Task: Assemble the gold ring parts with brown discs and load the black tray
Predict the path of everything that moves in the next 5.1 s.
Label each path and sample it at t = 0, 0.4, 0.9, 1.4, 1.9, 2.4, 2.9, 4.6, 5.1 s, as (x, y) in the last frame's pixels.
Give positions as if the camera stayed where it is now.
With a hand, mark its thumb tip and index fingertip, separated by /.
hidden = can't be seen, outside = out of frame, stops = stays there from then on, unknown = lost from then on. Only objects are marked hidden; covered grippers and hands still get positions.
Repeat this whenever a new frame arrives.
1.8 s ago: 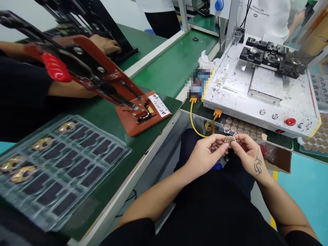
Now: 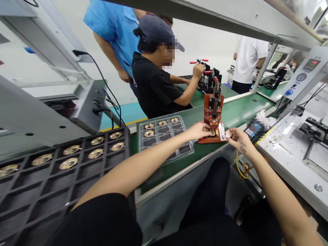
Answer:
gold ring part with brown disc: (229, 134) (218, 132) (212, 133) stops
gold ring part with brown disc: (212, 133) (208, 131) (173, 128) (177, 135) (190, 144) (200, 147) (204, 150) (34, 179) (34, 179)
gold ring part: (149, 133) (149, 133) (149, 133) (149, 133) (149, 133) (149, 133) (149, 133) hidden (229, 142)
red-handled toggle press lever: (216, 81) (216, 81) (216, 81) (221, 82) (220, 108) stops
left hand: (212, 136)/(210, 134) (210, 136)/(210, 134) (179, 130)/(175, 125) (181, 138)/(177, 133) (194, 145)/(191, 141) (203, 150)/(198, 143) (205, 154)/(200, 146) unknown
right hand: (226, 139)/(228, 133) (218, 135)/(219, 131) (216, 125)/(222, 128) (228, 79)/(216, 79) (215, 130)/(209, 125) (206, 144)/(203, 144) (209, 147)/(207, 147) (250, 185)/(248, 179) (263, 173)/(254, 172)

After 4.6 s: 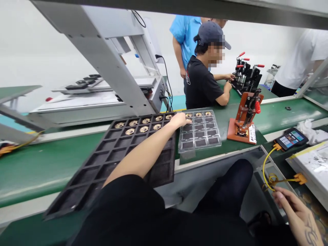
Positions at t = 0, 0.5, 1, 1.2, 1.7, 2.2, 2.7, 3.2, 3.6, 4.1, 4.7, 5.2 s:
gold ring part: hidden (262, 143) outside outside hidden outside outside outside outside stops
right hand: (276, 196)/(274, 190) (299, 188)/(286, 184) outside outside unknown

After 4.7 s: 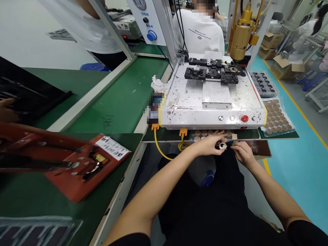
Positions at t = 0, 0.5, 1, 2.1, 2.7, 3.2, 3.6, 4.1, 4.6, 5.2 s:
gold ring part: (223, 146) (224, 145) (228, 142) (205, 156) (207, 157) (208, 154) (203, 155) (189, 159) (169, 169) (44, 221)
brown disc: hidden hidden (244, 145) (219, 155) (211, 157) (210, 153) (207, 152) (197, 155) (184, 159) (145, 154)
left hand: (223, 151)/(225, 147) (224, 150)/(226, 145) (228, 147)/(228, 143) (205, 155)/(210, 147) (206, 157)/(213, 148) (212, 160)/(214, 147) (205, 158)/(203, 140) (196, 161)/(198, 153) (183, 162)/(186, 157) outside
right hand: (234, 148)/(230, 149) (231, 140)/(230, 138) (244, 144)/(242, 142) (221, 151)/(224, 156) (214, 154)/(218, 159) (213, 155)/(219, 158) (210, 155)/(211, 153) (197, 157)/(199, 154) (186, 167)/(179, 154) (152, 161)/(138, 150)

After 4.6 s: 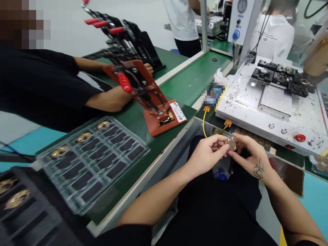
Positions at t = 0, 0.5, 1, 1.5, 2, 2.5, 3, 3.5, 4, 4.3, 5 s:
gold ring part with brown disc: (165, 120) (165, 120) (165, 120) (163, 117) (117, 120) (97, 133) (101, 142) (120, 148) (121, 151) (112, 157) (101, 161)
gold ring part: (231, 144) (212, 125) (184, 114) (173, 112) (162, 117) (164, 119) stops
brown disc: (232, 144) (213, 125) (185, 114) (174, 112) hidden hidden hidden hidden hidden hidden hidden
red-handled toggle press lever: (125, 83) (130, 87) (98, 28) (98, 28) (98, 28) (108, 52) (118, 79) (128, 81) stops
left hand: (232, 146)/(232, 143) (167, 94)/(152, 107) (63, 24)/(82, 39) (169, 122)/(167, 119) (122, 128)/(122, 121) (100, 137)/(103, 125) (107, 148)/(110, 133) (120, 156)/(125, 139) (108, 154)/(125, 145) (102, 162)/(119, 152) (104, 160)/(111, 154)
right hand: (231, 152)/(231, 138) (213, 132)/(211, 120) (184, 119)/(184, 110) (174, 116)/(174, 111) (165, 121)/(163, 116) unknown

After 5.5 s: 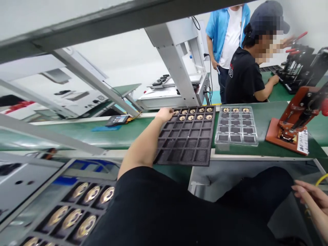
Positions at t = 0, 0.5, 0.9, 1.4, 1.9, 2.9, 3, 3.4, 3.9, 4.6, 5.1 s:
gold ring part: (245, 110) (245, 110) (244, 109) (288, 127) hidden hidden hidden hidden hidden hidden hidden

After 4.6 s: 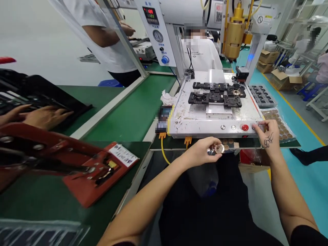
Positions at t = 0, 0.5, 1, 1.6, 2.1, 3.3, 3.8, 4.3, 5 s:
gold ring part: (219, 148) (222, 154) (223, 152) (210, 157) (205, 162) (206, 164) (208, 162) (205, 160) (199, 166)
brown disc: hidden hidden hidden (227, 150) (223, 157) (214, 164) (214, 160) (211, 159) (207, 162)
left hand: (217, 154)/(220, 146) (220, 160)/(223, 155) (220, 157)/(223, 153) (215, 160)/(214, 150) (207, 160)/(213, 152) (212, 165)/(217, 155) (215, 168)/(217, 155) (212, 164)/(209, 156) (208, 166)/(209, 165)
right hand: (255, 126)/(261, 126) (226, 148)/(223, 148) (236, 156)/(234, 156) (228, 149)/(230, 149) (225, 155)/(227, 160) (216, 161)/(221, 166) (217, 163)/(222, 166) (213, 158)/(215, 158) (207, 163)/(211, 164)

